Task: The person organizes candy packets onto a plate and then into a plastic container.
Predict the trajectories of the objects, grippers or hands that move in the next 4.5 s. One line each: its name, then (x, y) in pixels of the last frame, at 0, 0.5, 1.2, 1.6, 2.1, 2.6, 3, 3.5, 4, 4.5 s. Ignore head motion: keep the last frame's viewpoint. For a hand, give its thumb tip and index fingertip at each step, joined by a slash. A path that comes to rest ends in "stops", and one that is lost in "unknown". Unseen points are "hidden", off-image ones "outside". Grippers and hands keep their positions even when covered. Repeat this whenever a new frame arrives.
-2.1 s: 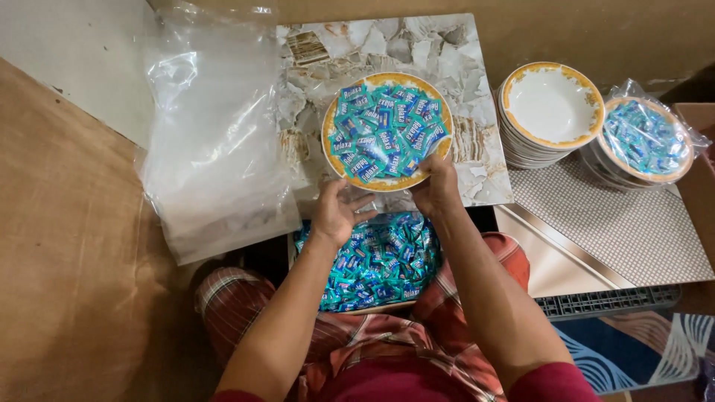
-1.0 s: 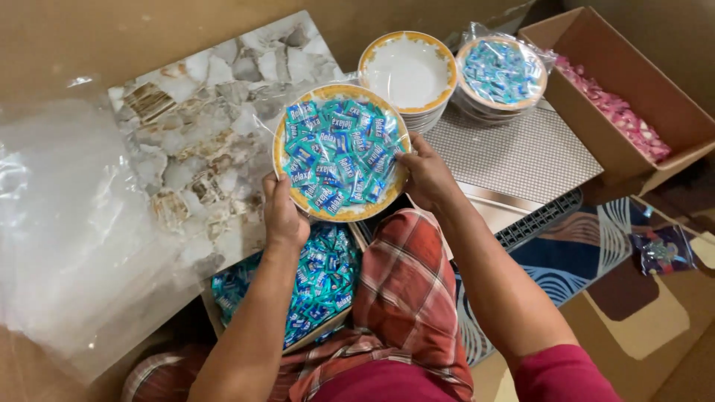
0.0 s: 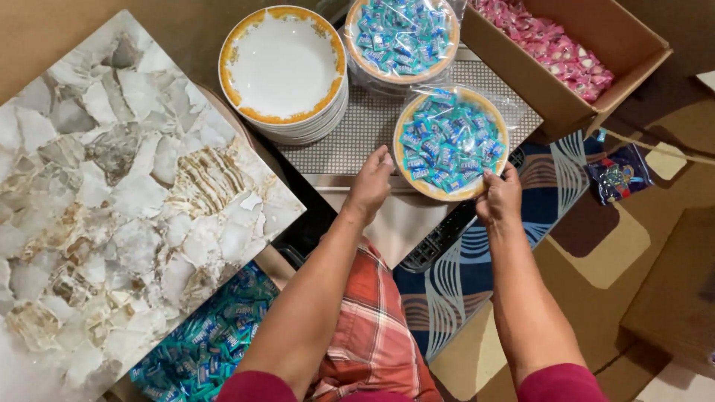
plastic-wrapped plate of blue candies: (450, 143) (479, 130) outside stops
white plate with yellow rim: (281, 65) (281, 65) (308, 115) (313, 119) (344, 130) (335, 167) (290, 197) (331, 200) (340, 203) (340, 203)
clear plastic bag: hidden hidden hidden hidden hidden hidden hidden (164, 188) (222, 173) (227, 167)
left hand: (390, 162)/(386, 148) (312, 159)/(307, 152) (282, 156)/(278, 153) (285, 155)/(286, 154) (306, 162)/(307, 157) (309, 198)/(300, 187) (264, 231)/(249, 219) (301, 229)/(288, 216) (252, 230)/(239, 198) (227, 214)/(235, 217)
right hand: (489, 171)/(500, 157) (505, 161)/(522, 156) (391, 122)/(396, 118) (371, 129)/(375, 122) (400, 141)/(404, 143) (395, 186)/(402, 172) (345, 216)/(353, 200) (372, 228)/(384, 214) (386, 234)/(386, 226) (376, 242)/(372, 236)

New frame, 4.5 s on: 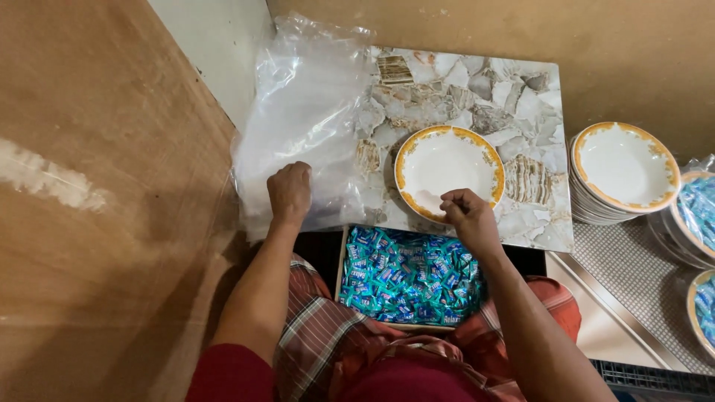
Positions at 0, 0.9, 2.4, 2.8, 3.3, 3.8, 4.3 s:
clear plastic bag: (302, 132) (360, 125) (417, 167) (419, 162) (415, 163) (411, 165) (407, 161)
left hand: (305, 171)/(309, 175) (311, 113)/(294, 103) (375, 188)/(379, 192) (356, 165)/(348, 150) (342, 132)/(326, 110) (373, 187)/(368, 172) (376, 181)/(364, 170)
right hand: (445, 204)/(442, 200) (436, 137)/(435, 141) (399, 177)/(416, 158) (382, 197)/(377, 183) (467, 185)/(482, 166) (458, 178)/(460, 173) (454, 156)/(457, 153)

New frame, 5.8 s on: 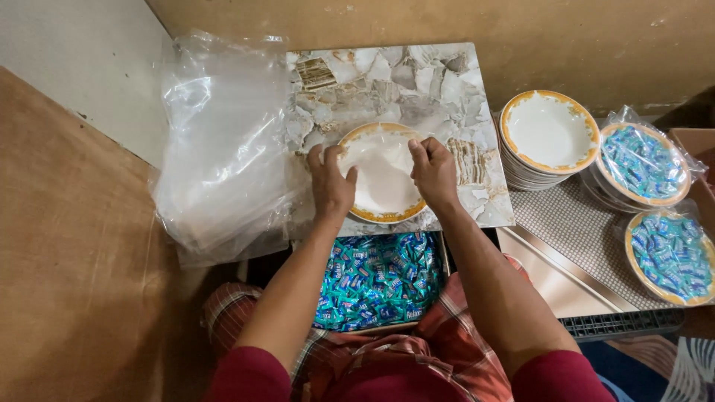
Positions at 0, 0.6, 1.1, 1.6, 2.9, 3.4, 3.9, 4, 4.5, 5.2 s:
white plate with yellow rim: (382, 172) (382, 172) (435, 171) (465, 180) (382, 181) (377, 183) (382, 177) stops
left hand: (356, 170)/(342, 151) (335, 156)/(330, 161) (332, 162)/(328, 164) (342, 172)/(334, 173) (347, 189)/(346, 189) (323, 188)/(315, 184) (331, 172)/(328, 162) (329, 173)/(327, 163) (330, 189)/(319, 179) (366, 321)/(370, 296)
right hand: (413, 140)/(413, 161) (441, 170)/(450, 174) (489, 177)/(496, 174) (520, 189)/(517, 178) (426, 198)/(430, 192) (429, 197)/(445, 176) (428, 190)/(437, 171) (429, 186)/(437, 168) (431, 186)/(434, 175) (390, 322)/(381, 294)

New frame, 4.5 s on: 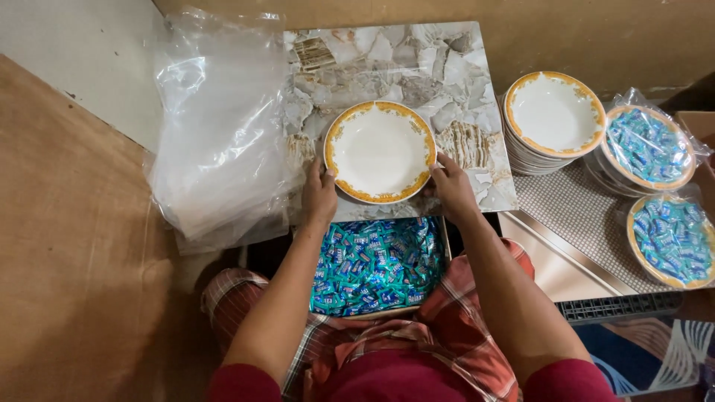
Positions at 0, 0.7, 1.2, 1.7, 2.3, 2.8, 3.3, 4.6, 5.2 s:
blue candy packet: hidden hidden (350, 256) (352, 254) (368, 190) (371, 164) stops
blue candy packet: hidden hidden (396, 259) (391, 250) (409, 181) (380, 177) stops
blue candy packet: hidden hidden hidden hidden hidden hidden (358, 269) (359, 177) (368, 183)
blue candy packet: hidden hidden hidden hidden hidden hidden (393, 278) (398, 187) (394, 176)
left hand: (330, 169)/(319, 160) (366, 301)/(369, 277) (350, 257)/(351, 256) (348, 252)/(347, 248) (366, 189)/(359, 179) (355, 274)/(337, 250) (357, 277)/(360, 264) (362, 182)/(363, 172) (362, 283)/(357, 267)
right hand: (432, 166)/(435, 156) (390, 302)/(380, 275) (397, 265)/(396, 261) (402, 249)/(400, 248) (416, 189)/(416, 184) (399, 278)/(408, 255) (391, 286)/(392, 280) (415, 182)/(415, 179) (397, 279)/(397, 254)

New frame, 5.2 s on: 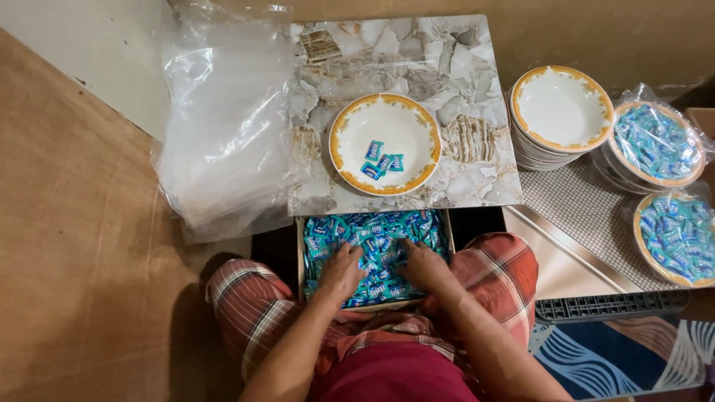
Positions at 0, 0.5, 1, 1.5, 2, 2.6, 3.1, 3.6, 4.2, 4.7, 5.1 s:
blue candy packet: hidden (360, 229) (362, 214) (364, 205) (355, 155) (360, 144) stops
blue candy packet: hidden (403, 228) (408, 218) (404, 215) (397, 156) (383, 160) (383, 160) (383, 160) hidden hidden hidden
blue candy packet: hidden hidden hidden hidden hidden hidden (346, 239) (357, 208) (363, 157) stops
blue candy packet: hidden hidden hidden hidden hidden hidden (395, 237) (409, 216) (395, 170) stops
left hand: (364, 271)/(359, 254) (356, 231)/(357, 232) (357, 219)/(360, 215) (358, 210)/(359, 207) (352, 164)/(343, 153) (358, 274)/(358, 256) (349, 236)/(346, 229) (352, 211)/(350, 202) (367, 186)/(368, 180) (356, 262)/(353, 240) (356, 247)/(354, 238)
right hand: (399, 267)/(400, 242) (404, 237)/(403, 235) (409, 226)/(407, 222) (411, 221)/(408, 224) (413, 177)/(419, 165) (407, 283)/(409, 273) (409, 234)/(408, 232) (414, 212)/(417, 212) (415, 181)/(414, 179) (400, 260)/(402, 238) (403, 252)/(402, 246)

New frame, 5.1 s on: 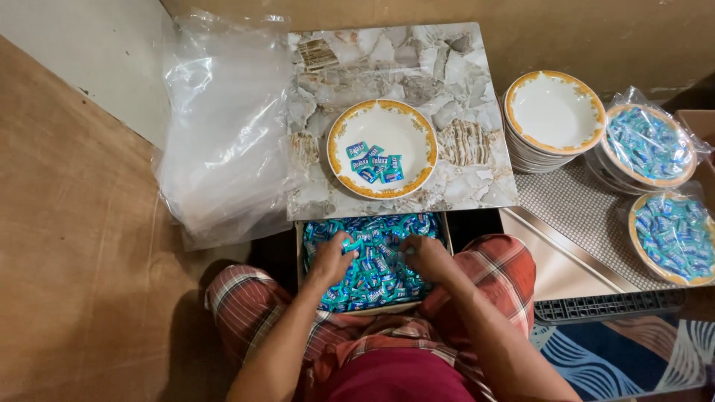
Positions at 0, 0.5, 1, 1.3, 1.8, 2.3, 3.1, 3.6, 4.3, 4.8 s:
blue candy packet: (350, 246) (357, 224) (365, 189) (368, 180) hidden hidden hidden hidden hidden hidden
blue candy packet: (402, 248) (410, 219) (408, 187) (393, 176) hidden hidden hidden hidden hidden hidden
blue candy packet: hidden hidden hidden hidden hidden hidden (353, 262) (358, 218) (372, 169) (372, 169)
blue candy packet: hidden hidden hidden hidden hidden hidden (395, 259) (403, 219) (395, 167) (387, 155)
left hand: (355, 253)/(352, 244) (354, 231)/(356, 225) (365, 192)/(361, 189) (360, 177)/(361, 170) (349, 178)/(358, 154) (361, 215)/(360, 210) (352, 259)/(356, 258) (345, 222)/(349, 218) (353, 171)/(353, 171) (356, 267)/(350, 245)
right hand: (402, 257)/(400, 251) (413, 219)/(411, 211) (411, 190)/(413, 185) (413, 178)/(413, 166) (376, 188)/(372, 179) (394, 173)/(394, 171) (401, 267)/(397, 262) (407, 223)/(408, 224) (419, 177)/(417, 170) (394, 261)/(396, 245)

